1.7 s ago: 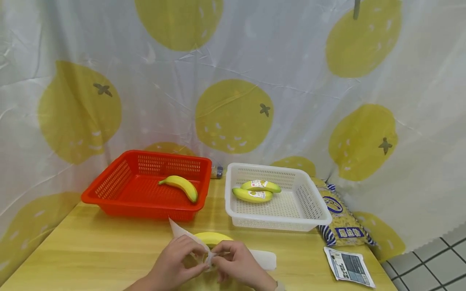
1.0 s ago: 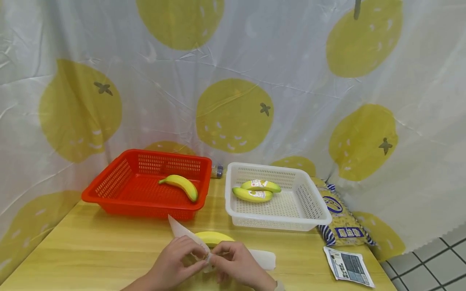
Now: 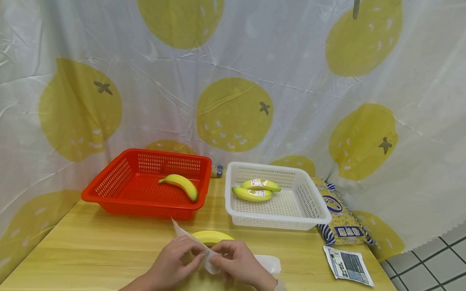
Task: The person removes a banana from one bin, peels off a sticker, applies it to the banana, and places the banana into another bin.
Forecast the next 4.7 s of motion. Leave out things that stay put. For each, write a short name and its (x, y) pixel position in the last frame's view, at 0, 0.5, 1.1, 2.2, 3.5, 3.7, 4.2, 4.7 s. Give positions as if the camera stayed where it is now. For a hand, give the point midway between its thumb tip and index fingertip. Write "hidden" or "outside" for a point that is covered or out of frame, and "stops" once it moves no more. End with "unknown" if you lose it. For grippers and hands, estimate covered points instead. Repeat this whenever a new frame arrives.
white sticker backing strip: (212, 264) (213, 265) (213, 268) (211, 281) (223, 284) stops
banana label sticker: (204, 255) (203, 257) (203, 259) (201, 247) (209, 240) (210, 241) (209, 239) (210, 237)
left hand: (200, 255) (199, 255) (197, 255) (191, 245) (200, 241) (198, 238) stops
right hand: (204, 259) (204, 260) (205, 262) (207, 279) (213, 238) stops

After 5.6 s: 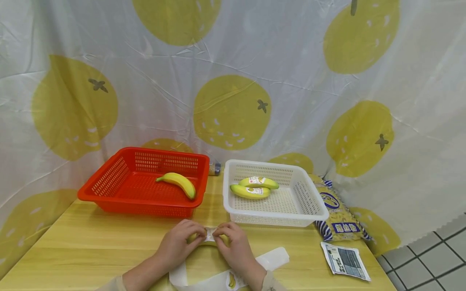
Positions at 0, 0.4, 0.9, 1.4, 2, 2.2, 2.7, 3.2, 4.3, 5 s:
yellow banana with green tip: (209, 235) (209, 235) (209, 235) (209, 235) (209, 236) (209, 236) (210, 236) (232, 240) (257, 203) (254, 200)
banana label sticker: (208, 234) (209, 234) (208, 234) (208, 235) (209, 234) (208, 233) (212, 236) (237, 238) (255, 201) (253, 198)
left hand: (200, 239) (201, 237) (199, 236) (202, 235) (203, 235) (202, 236) (203, 234) (226, 210) stops
right hand: (209, 238) (208, 238) (210, 236) (206, 238) (208, 234) (208, 235) (212, 239) (235, 242) (263, 201) (259, 203)

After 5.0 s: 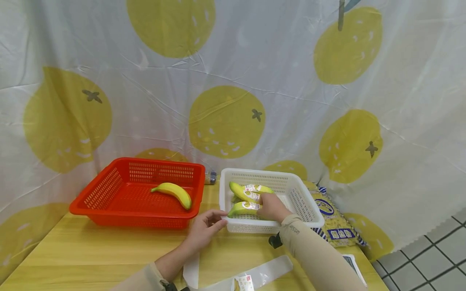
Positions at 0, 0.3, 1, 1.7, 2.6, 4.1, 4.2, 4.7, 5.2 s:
yellow banana: (175, 191) (175, 191) (175, 191) (175, 191) (173, 199) (173, 182) (178, 192) (208, 239) (207, 255)
yellow banana with label: (245, 194) (249, 190) (256, 198) stops
white sticker backing strip: (227, 285) (227, 285) (227, 285) (227, 285) (227, 285) (227, 285) (233, 287) (272, 271) outside
left hand: (222, 219) (222, 219) (220, 212) (152, 168) (159, 198) (155, 189) (155, 196) (185, 242) (186, 260)
right hand: (256, 211) (258, 210) (246, 204) (185, 218) (185, 219) (219, 263) (221, 277) outside outside

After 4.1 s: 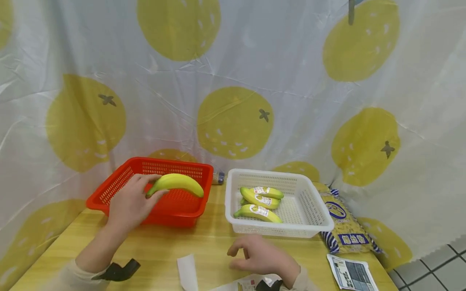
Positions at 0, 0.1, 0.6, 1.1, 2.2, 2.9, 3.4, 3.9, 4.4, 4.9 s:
yellow banana: (176, 182) (180, 192) (210, 239) (210, 255) stops
white sticker backing strip: (232, 286) (226, 287) (267, 272) outside (207, 289) (206, 271) (205, 266) (205, 264) (206, 273) (207, 277)
banana label sticker: (247, 285) hidden hidden hidden hidden (226, 275) (222, 270) (212, 270) (208, 271) (207, 270)
left hand: (160, 188) (159, 195) (188, 241) (190, 259) (185, 290) (178, 264) (183, 252) (203, 275) stops
right hand: (221, 263) (223, 277) outside outside outside (229, 273) (229, 267) (210, 266) (203, 271) (203, 272)

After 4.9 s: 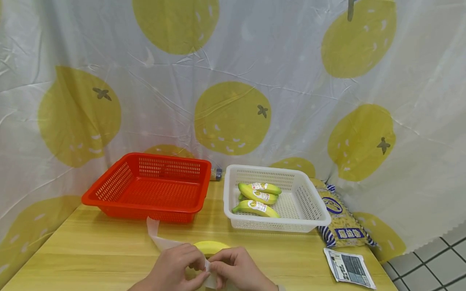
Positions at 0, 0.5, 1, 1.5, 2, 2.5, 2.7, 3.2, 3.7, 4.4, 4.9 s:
white sticker backing strip: (208, 272) (210, 273) (209, 275) (207, 282) (203, 288) stops
banana label sticker: (206, 265) (205, 262) (202, 263) (199, 272) (204, 257) (208, 244) stops
left hand: (201, 273) (201, 270) (195, 266) (195, 265) (196, 254) (195, 253) (197, 257) (198, 247) (199, 249) (202, 250) (203, 249)
right hand: (203, 267) (205, 267) (205, 270) (206, 278) (209, 284) (218, 246) (216, 244) (214, 248) (214, 247) (212, 251) (210, 250)

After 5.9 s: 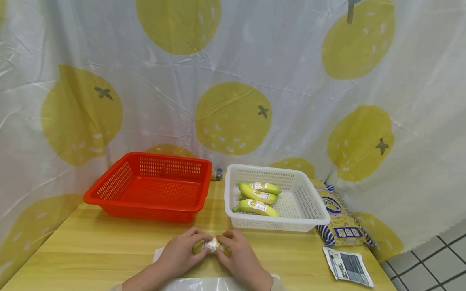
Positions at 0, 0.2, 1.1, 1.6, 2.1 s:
yellow banana: (211, 246) (212, 246) (244, 231) (256, 207) hidden
banana label sticker: (212, 245) (211, 245) (252, 232) (257, 204) hidden
left hand: (206, 246) (204, 246) (227, 215) (227, 215) unknown
right hand: (211, 246) (212, 247) (250, 232) (262, 207) unknown

